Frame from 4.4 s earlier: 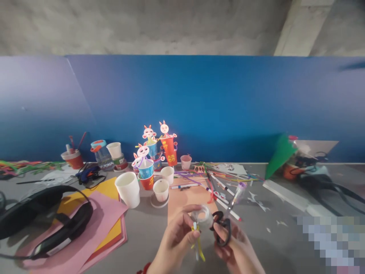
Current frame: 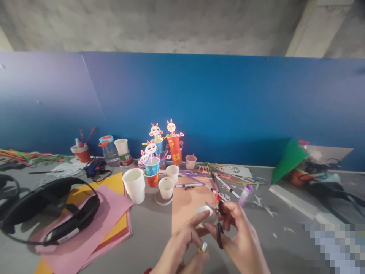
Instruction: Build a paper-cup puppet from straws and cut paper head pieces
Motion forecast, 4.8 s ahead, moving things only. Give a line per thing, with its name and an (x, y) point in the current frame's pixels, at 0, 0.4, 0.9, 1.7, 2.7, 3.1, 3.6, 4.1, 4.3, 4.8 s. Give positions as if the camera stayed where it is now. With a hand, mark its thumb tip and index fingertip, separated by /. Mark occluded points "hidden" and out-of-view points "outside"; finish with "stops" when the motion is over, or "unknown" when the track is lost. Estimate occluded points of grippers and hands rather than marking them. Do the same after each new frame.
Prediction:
black-handled scissors: (220, 218) (221, 222) (219, 220) (260, 250) (255, 242) stops
clear tape roll: (204, 215) (206, 221) (207, 226) (210, 227) (217, 228) (257, 216) (254, 210) stops
yellow and white straw bundle: (202, 250) (199, 254) (192, 249) (196, 257) (195, 250) (191, 244) (190, 231) (195, 225) (193, 226) (191, 231)
left hand: (204, 252)/(205, 256) (201, 252)/(200, 253) (197, 242)/(194, 239) (203, 250)/(198, 250) (198, 239)/(197, 235) (193, 225)/(191, 224) (188, 209)/(186, 209) (186, 208)/(187, 204) (186, 207)/(185, 208) (188, 207)/(183, 214)
right hand: (210, 225)/(219, 210) (208, 224)/(212, 216) (210, 229)/(214, 224) (268, 258)/(269, 247) (227, 234)/(221, 225) (261, 224)/(257, 218) (188, 219)/(187, 223) (190, 215)/(193, 216) (189, 214)/(192, 219) (182, 219)/(192, 224)

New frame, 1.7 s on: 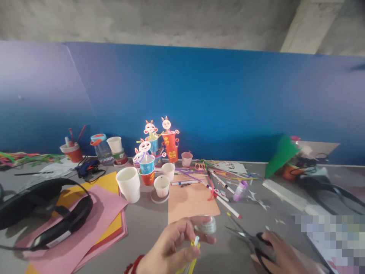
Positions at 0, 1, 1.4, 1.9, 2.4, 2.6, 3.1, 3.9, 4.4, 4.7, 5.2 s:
black-handled scissors: (254, 243) (249, 236) stops
clear tape roll: (205, 225) (213, 225) (251, 211) (249, 206) stops
yellow and white straw bundle: (192, 255) (190, 248) (187, 242) (185, 229) (191, 223) (189, 224) (187, 229) (185, 234) (184, 231) stops
left hand: (199, 248)/(194, 248) (193, 237)/(192, 233) (189, 223)/(186, 222) (184, 207)/(181, 207) (181, 207)/(182, 202) (182, 206)/(181, 206) (184, 205)/(179, 212) (184, 206)/(180, 213) (182, 206)/(182, 210) stops
right hand: (261, 250)/(262, 239) (222, 230)/(216, 222) (255, 218)/(251, 213) (183, 218)/(183, 221) (186, 213)/(189, 214) (184, 212)/(188, 217) (178, 217)/(187, 222) (179, 217)/(187, 225) (179, 217)/(188, 223) (178, 218)/(186, 225) (179, 214)/(187, 223)

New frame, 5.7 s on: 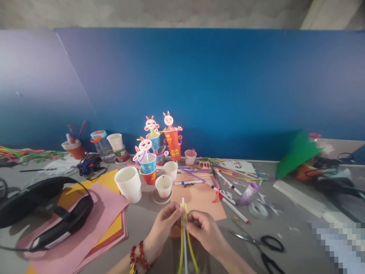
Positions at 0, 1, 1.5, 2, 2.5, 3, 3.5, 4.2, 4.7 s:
yellow and white straw bundle: (185, 235) (196, 238) (197, 233) (195, 232) (196, 226) (197, 227) (195, 222) (199, 215) (198, 214)
left hand: (184, 208)/(182, 217) (197, 229)/(195, 232) (195, 229)/(190, 234) (203, 248)/(202, 239) (202, 259)/(199, 254) (200, 250)/(204, 250) (199, 250)/(203, 246) (199, 242)/(205, 243) (200, 239)/(203, 243)
right hand: (181, 221)/(188, 230) (194, 204)/(199, 213) (200, 199)/(205, 208) (196, 201)/(200, 208) (198, 199)/(201, 207) (204, 196)/(206, 204) (198, 207)/(195, 209) (200, 202)/(199, 208) (198, 204)/(197, 210)

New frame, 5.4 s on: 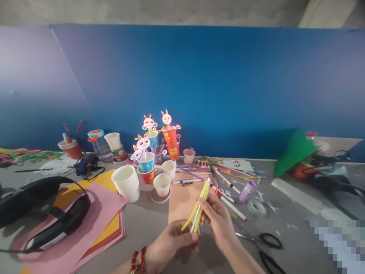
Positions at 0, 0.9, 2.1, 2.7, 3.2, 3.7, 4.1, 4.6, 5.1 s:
yellow and white straw bundle: (199, 209) (193, 213) (192, 219) (185, 222) (192, 215) (198, 211) (228, 204) (205, 224) (204, 227)
white paper cup with holes: (162, 185) (162, 185) (162, 185) (162, 185) (160, 187) (165, 188) (197, 228) (193, 234) (191, 235)
left hand: (199, 235)/(201, 237) (195, 228)/(199, 228) (194, 225)/(199, 236) (183, 211)/(181, 218) (164, 191)/(149, 178) (163, 193)/(160, 178) (186, 246)/(198, 213) (180, 241)/(196, 215) (178, 240)/(193, 214)
right hand: (199, 199)/(198, 206) (194, 202)/(198, 214) (189, 208)/(197, 217) (182, 216)/(190, 225) (192, 205)/(194, 212) (201, 204)/(201, 207) (231, 202)/(228, 199) (204, 226)/(202, 224) (200, 229)/(200, 227)

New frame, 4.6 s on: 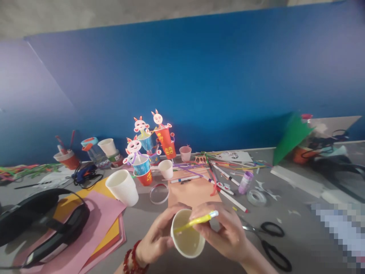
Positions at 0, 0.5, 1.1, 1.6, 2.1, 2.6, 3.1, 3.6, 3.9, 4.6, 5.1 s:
yellow and white straw bundle: (198, 221) (198, 224) (202, 224) (206, 219) (193, 216) (190, 219) (188, 218) (188, 219) (189, 221) (204, 220) (205, 210)
white paper cup with holes: (188, 233) (186, 233) (188, 234) (184, 223) (180, 219) (179, 221) (177, 219) (175, 218) (174, 220) (187, 235) (186, 232)
left hand: (173, 242)/(189, 213) (171, 241)/(187, 212) (180, 263)/(192, 210) (183, 244)/(184, 203) (182, 233)/(182, 202) (175, 236)/(182, 204) (170, 232)/(177, 201) (165, 229)/(175, 200) (167, 231)/(177, 202) (176, 239)/(188, 210) (177, 230)/(188, 212)
right hand: (198, 223)/(195, 223) (194, 227)/(193, 225) (195, 228)/(190, 232) (201, 213)/(202, 188) (193, 215)/(194, 216) (198, 217)/(192, 220) (202, 215)/(193, 215) (205, 217)/(195, 215) (206, 218)/(196, 218) (205, 210)/(204, 195) (192, 217)/(193, 216)

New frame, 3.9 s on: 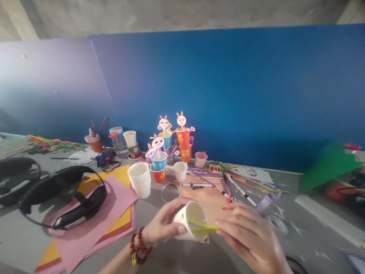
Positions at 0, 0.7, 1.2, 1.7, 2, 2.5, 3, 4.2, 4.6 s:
yellow and white straw bundle: (205, 227) (221, 230) (222, 220) (215, 212) (215, 212) (217, 213) (221, 215) (222, 224) (225, 225)
white paper cup with holes: (190, 221) (202, 240) (200, 237) (194, 234) stops
left hand: (184, 230)/(194, 205) (192, 241)/(204, 215) (191, 232)/(203, 217) (190, 226)/(200, 216) (190, 225)/(200, 216) (192, 226)/(202, 217) (192, 226)/(204, 214) (193, 222)/(202, 212) (193, 225)/(202, 215)
right hand: (223, 228)/(215, 226) (224, 220)/(223, 205) (209, 224)/(208, 223) (215, 223)/(209, 216) (212, 224)/(206, 209) (208, 233)/(204, 229) (207, 229)/(203, 225) (210, 233)/(199, 227) (210, 235)/(199, 227)

